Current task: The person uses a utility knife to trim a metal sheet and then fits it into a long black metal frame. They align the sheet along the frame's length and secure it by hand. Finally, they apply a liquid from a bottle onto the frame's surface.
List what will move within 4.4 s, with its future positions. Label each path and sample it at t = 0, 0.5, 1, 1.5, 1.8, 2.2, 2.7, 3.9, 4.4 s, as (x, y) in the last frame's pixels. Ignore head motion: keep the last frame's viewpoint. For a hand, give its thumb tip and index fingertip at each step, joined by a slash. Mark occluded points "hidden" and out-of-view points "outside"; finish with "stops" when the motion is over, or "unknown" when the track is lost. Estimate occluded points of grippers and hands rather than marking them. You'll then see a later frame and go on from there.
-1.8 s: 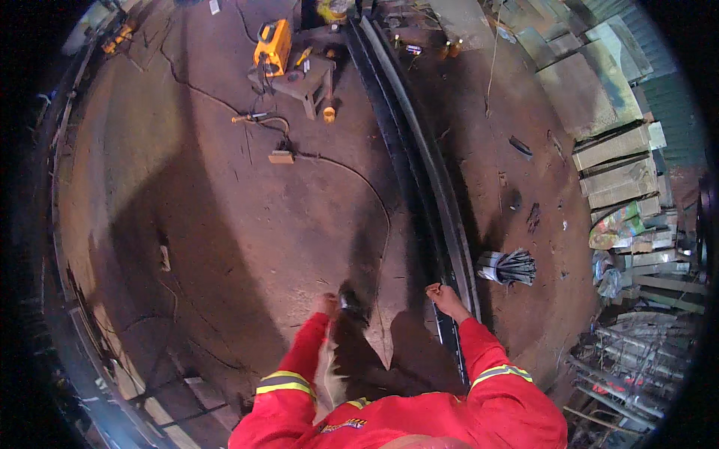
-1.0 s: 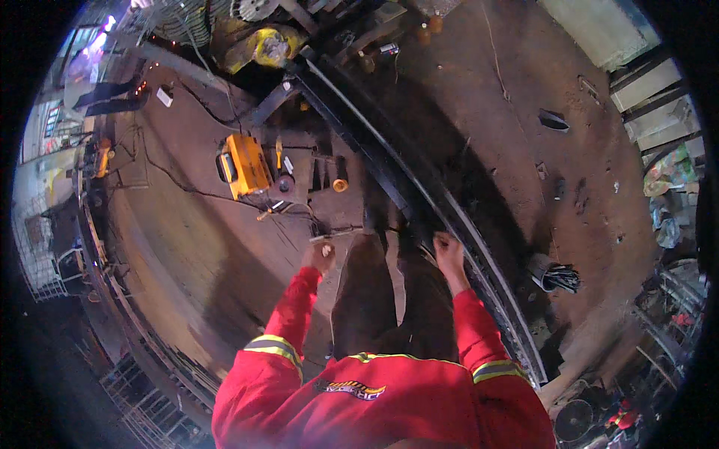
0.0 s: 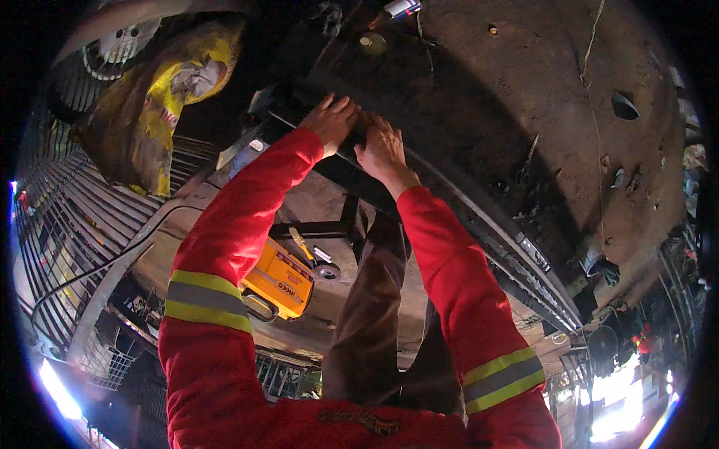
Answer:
long black metal frame: (466, 219) (467, 209) (455, 204) (457, 204) (461, 205) (459, 203) (455, 198) (444, 204) (441, 204)
left hand: (339, 134)/(359, 107) (311, 130)/(304, 110) (325, 121)/(318, 103) stops
right hand: (358, 143)/(363, 116) (366, 122)/(374, 109) (367, 129)/(377, 122) (361, 125)/(372, 120) (376, 136)/(375, 116) (371, 145)/(371, 112) (363, 134)/(361, 110) (368, 115)/(373, 112) (350, 112)/(351, 105)

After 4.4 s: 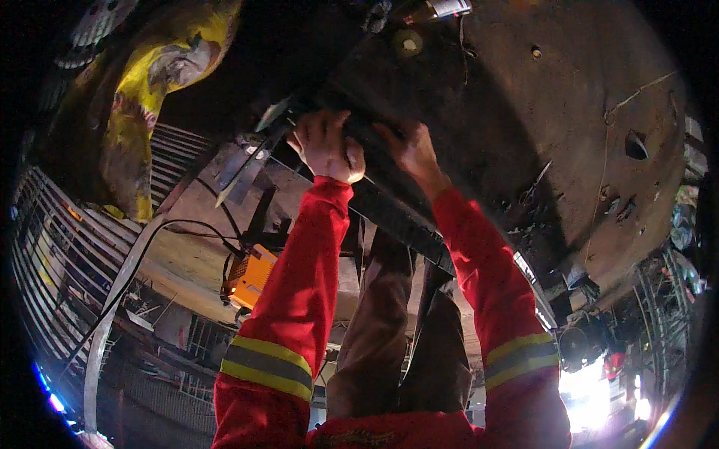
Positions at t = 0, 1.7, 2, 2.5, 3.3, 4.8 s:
long black metal frame: (449, 224) (489, 262) (506, 274) (503, 267) (499, 263) (499, 277)
left hand: (353, 140)/(346, 115) (338, 126)/(333, 103) (476, 207)/(479, 196) (501, 236)/(505, 227) (496, 232)/(495, 216) (500, 265)/(507, 259)
right hand: (378, 129)/(378, 119) (470, 228)/(475, 215) (493, 262)/(508, 251) (493, 268)/(509, 259) (498, 268)/(514, 258) (479, 280)/(493, 280)

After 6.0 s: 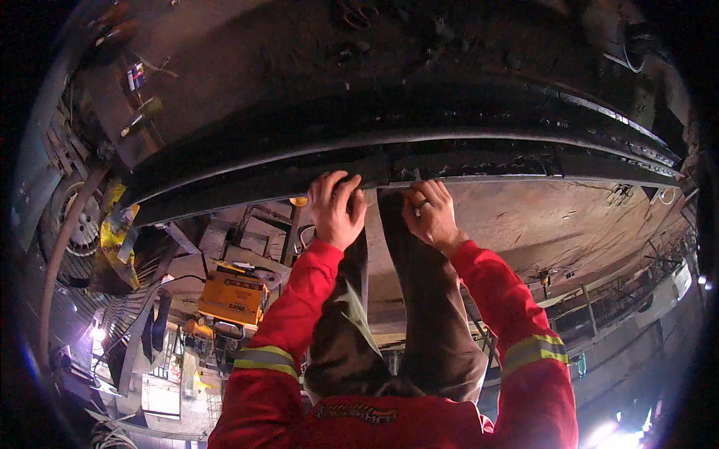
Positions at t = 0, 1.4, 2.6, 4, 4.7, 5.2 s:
long black metal frame: (410, 148) (402, 150) (392, 157) (356, 141) (364, 162) (366, 146)
left hand: (356, 189)/(358, 178) (374, 161)/(384, 140) (356, 154)/(362, 143) (370, 133)/(360, 118) (365, 149)/(354, 141) (287, 177)/(275, 163)
right hand: (408, 206)/(404, 191) (387, 143)/(394, 137) (370, 165)/(372, 152) (380, 151)/(380, 131) (367, 168)/(381, 159) (381, 158)/(396, 148)

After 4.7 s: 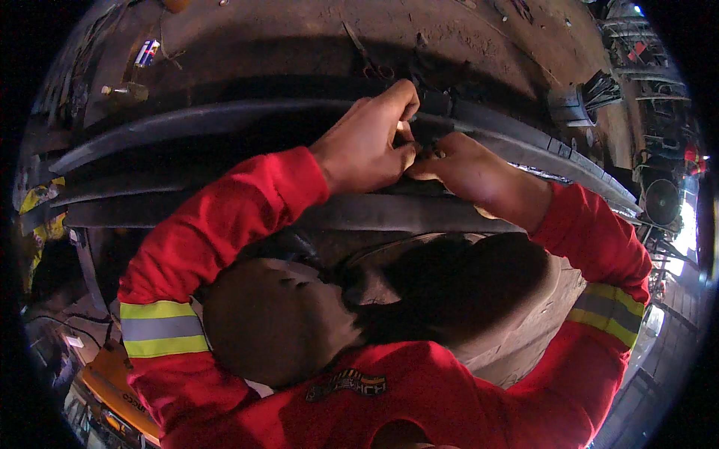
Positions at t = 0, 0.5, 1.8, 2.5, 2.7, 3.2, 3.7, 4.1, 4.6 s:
long black metal frame: (399, 168) (391, 166) (420, 156) (433, 164) (429, 166) (424, 168) (419, 163) (418, 161) (431, 163)
left hand: (403, 148)/(401, 121) (278, 168)/(269, 141) (372, 201)/(387, 173) (412, 176)/(439, 155) (401, 178)/(410, 164) (401, 174)/(414, 163) (396, 167)/(407, 142) (384, 208)/(404, 174) (366, 219)/(411, 177)
right hand: (406, 172)/(414, 177) (414, 175)/(428, 172) (407, 187)/(441, 169) (429, 193)/(441, 187) (424, 191)/(432, 188) (427, 183)/(429, 181) (426, 178)/(425, 173) (409, 170)/(419, 174) (403, 159)/(419, 171)

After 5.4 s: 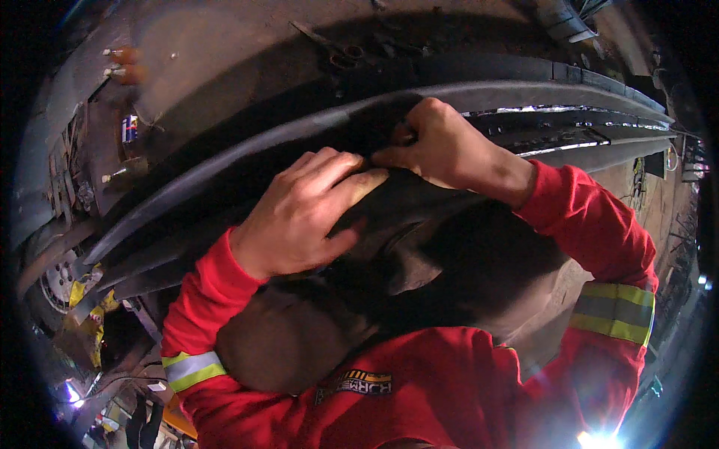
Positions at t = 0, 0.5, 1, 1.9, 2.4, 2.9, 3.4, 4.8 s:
long black metal frame: (393, 148) (396, 146) (398, 167) (312, 170) (297, 179) (297, 181) (305, 173) (299, 149)
left hand: (351, 222)/(380, 174) (347, 207)/(359, 177) (181, 194)/(179, 193) (117, 242)/(124, 257) (130, 243)/(136, 249) (121, 247)/(121, 239) (128, 242)/(133, 248) (122, 254)/(136, 251)
right hand: (381, 159)/(407, 156) (379, 141)/(396, 154) (482, 154)/(480, 140) (450, 155)/(431, 134) (449, 157)/(438, 137) (449, 156)/(433, 148) (449, 160)/(437, 149) (251, 154)/(263, 129)

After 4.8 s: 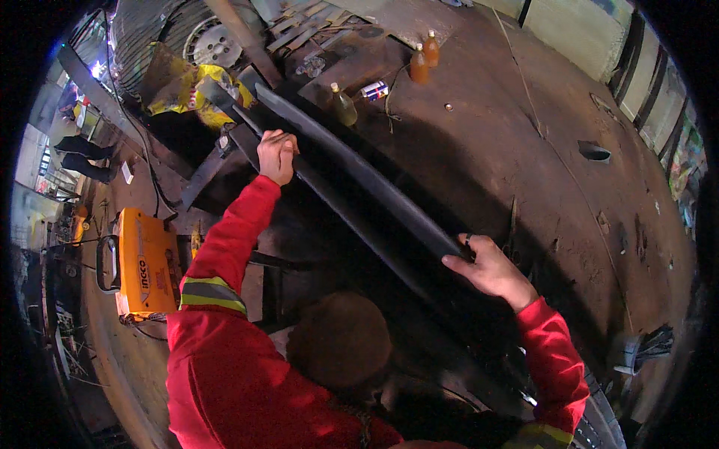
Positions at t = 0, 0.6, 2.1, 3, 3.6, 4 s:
long black metal frame: (461, 292) (468, 300) (453, 280) (431, 316) (484, 315) (480, 318)
left hand: (291, 142)/(292, 153) (302, 142)/(298, 148) (301, 162)/(307, 160) (273, 146)/(283, 150) (230, 164)/(220, 153) (193, 247)/(191, 236)
right hand: (444, 260)/(459, 255) (448, 247)/(462, 247) (459, 261)/(463, 259) (469, 258)/(476, 263) (484, 251)/(490, 251) (473, 247)/(480, 246)

